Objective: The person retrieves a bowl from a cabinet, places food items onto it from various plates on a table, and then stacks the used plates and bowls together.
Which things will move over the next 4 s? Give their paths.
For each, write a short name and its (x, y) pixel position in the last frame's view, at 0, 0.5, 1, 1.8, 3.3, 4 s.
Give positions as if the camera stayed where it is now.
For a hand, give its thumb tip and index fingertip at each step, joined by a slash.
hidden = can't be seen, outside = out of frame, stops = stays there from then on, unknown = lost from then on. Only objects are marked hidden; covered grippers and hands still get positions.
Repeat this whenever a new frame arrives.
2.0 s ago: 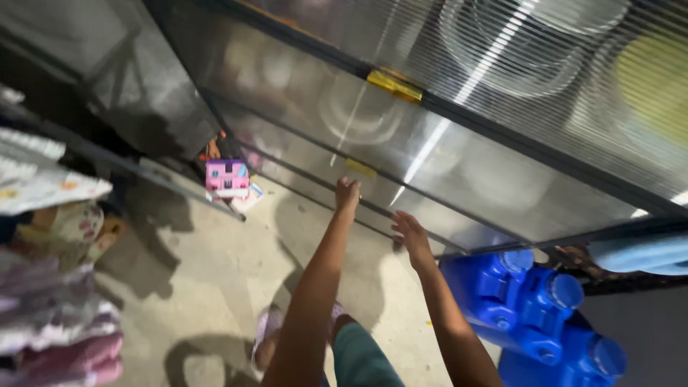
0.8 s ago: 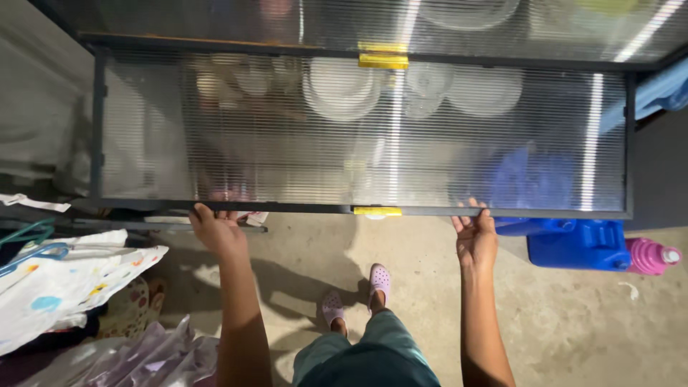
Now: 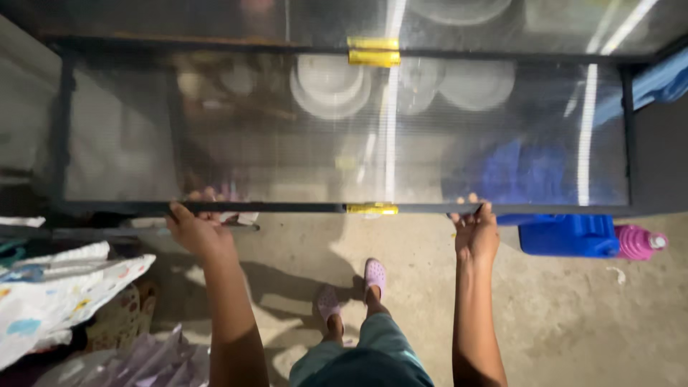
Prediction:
ribbed translucent cabinet door with gold handle: (349, 131) (354, 133) (358, 107) (359, 61) (356, 50) (356, 50)
left hand: (173, 203)/(175, 199) (224, 198)/(228, 195) (270, 139)/(277, 132) (296, 87)/(291, 72) (349, 128)/(350, 117) (303, 128)/(310, 132)
right hand: (488, 208)/(479, 202) (461, 191)/(457, 177) (448, 139)/(447, 126) (436, 98)/(434, 79) (361, 46)/(361, 35) (360, 154)/(361, 142)

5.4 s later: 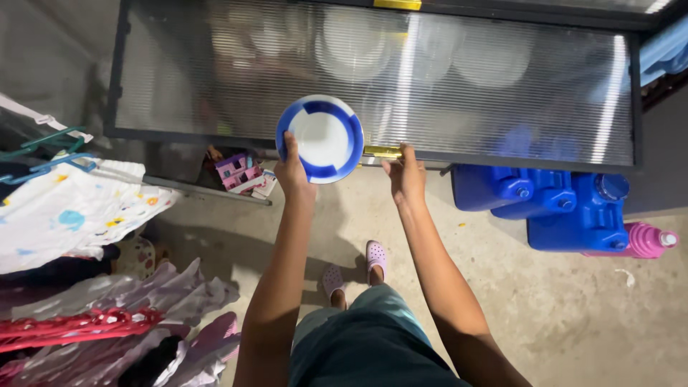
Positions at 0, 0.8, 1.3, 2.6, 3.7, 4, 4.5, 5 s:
ribbed translucent cabinet door with gold handle: (376, 82) (378, 84) (387, 57) hidden hidden hidden hidden hidden
small blue-rimmed bowl: (320, 139) (347, 154) (394, 153) outside outside outside outside outside
left hand: (289, 134)/(297, 135) (317, 144)/(326, 148) (354, 128)/(366, 135) outside outside outside outside outside
right hand: (404, 144)/(399, 142) (396, 128)/(384, 132) (435, 149)/(425, 148) outside outside outside outside outside

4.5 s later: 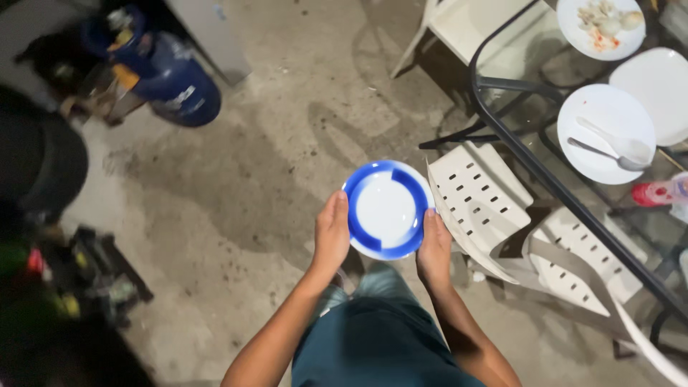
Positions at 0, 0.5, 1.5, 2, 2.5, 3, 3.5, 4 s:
small blue-rimmed bowl: (386, 210) (423, 46) (500, 36) (525, 77) (527, 83) (552, 59) stops
left hand: (342, 196)/(353, 190) (389, 20)/(401, 35) (506, 8)/(507, 14) (526, 56)/(530, 58) (529, 60)/(532, 64) outside outside outside
right hand: (432, 212)/(415, 205) (467, 69)/(444, 74) (496, 73)/(493, 75) (520, 107)/(521, 109) (518, 111)/(518, 117) (597, 24)/(604, 28) outside outside

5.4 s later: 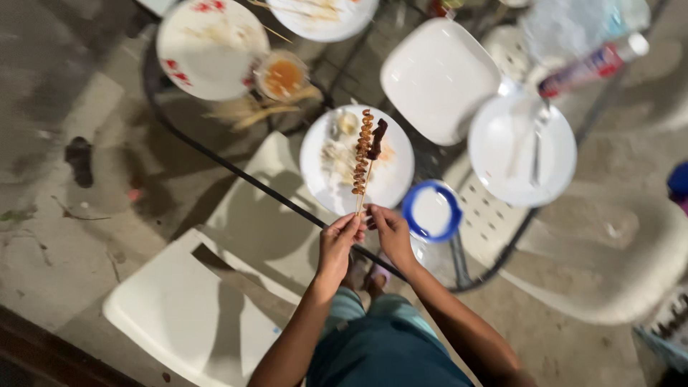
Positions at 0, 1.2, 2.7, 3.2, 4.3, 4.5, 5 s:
small blue-rimmed bowl: (431, 211) (431, 211) (468, 90) outside outside outside outside
pair of grilled meat skewers: (368, 148) (415, 198) outside stops
left hand: (355, 220)/(363, 215) (411, 258)/(409, 250) (433, 96)/(430, 81) outside outside outside outside
right hand: (375, 210)/(366, 208) (429, 241)/(426, 237) (497, 117)/(501, 103) outside outside outside outside

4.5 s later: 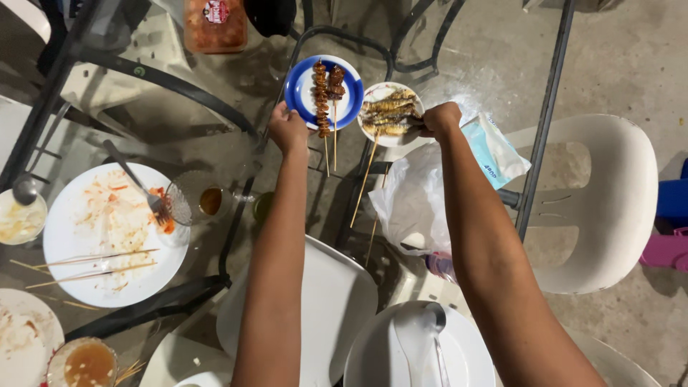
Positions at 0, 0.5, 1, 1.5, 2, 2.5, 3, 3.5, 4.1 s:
bare bamboo skewer: (363, 183) (363, 183) (363, 183) (364, 157) (346, 179) (323, 257) outside outside outside
bare bamboo skewer: (373, 231) (373, 231) (373, 231) (373, 223) (379, 179) (341, 282) outside outside outside
left hand: (293, 110)/(289, 100) (299, 101)/(295, 93) (312, 115)/(293, 103) (369, 187)/(363, 188) (355, 216)/(349, 213) (326, 309)/(322, 296) outside outside outside
right hand: (421, 116)/(426, 118) (427, 110)/(431, 113) (415, 150)/(418, 138) (382, 189)/(393, 182) (369, 200)/(380, 202) (342, 288)/(348, 287) outside outside outside

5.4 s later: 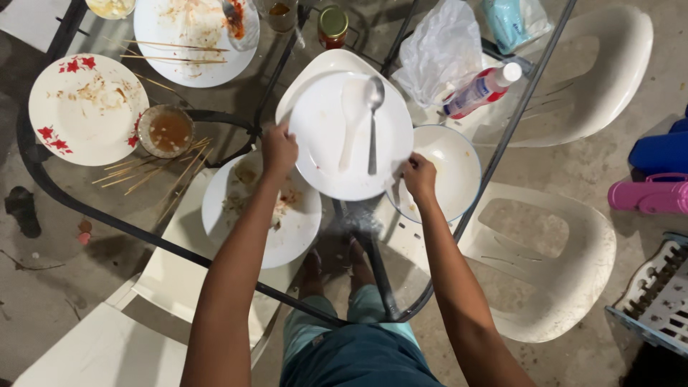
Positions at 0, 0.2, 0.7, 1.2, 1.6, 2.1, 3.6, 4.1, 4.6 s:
round white plate with spoon and rice paddle: (350, 135) (341, 121) (338, 115) (340, 115) (331, 115) (322, 110) stops
sauce-stained white plate with fork: (197, 30) (197, 30) (197, 30) (197, 30) (197, 30) (197, 30) (245, 127) (306, 152) (335, 186)
small bunch of used bamboo skewers: (177, 53) (177, 53) (177, 53) (177, 53) (177, 53) (177, 53) (248, 157) (239, 197) (247, 195)
left hand: (294, 135)/(291, 136) (285, 120)/(283, 113) (287, 120)/(287, 113) (290, 124)/(286, 116) (275, 114)/(268, 106) (164, 80)/(161, 68) (222, 177)/(218, 167) (204, 218)/(209, 220) (211, 213)/(214, 210)
right hand: (407, 163)/(405, 156) (396, 150)/(397, 144) (400, 134)/(399, 136) (405, 129)/(413, 131) (376, 106)/(383, 96) (261, 92)/(259, 95) (313, 166)/(310, 166) (355, 194)/(352, 190) (382, 229)/(379, 227)

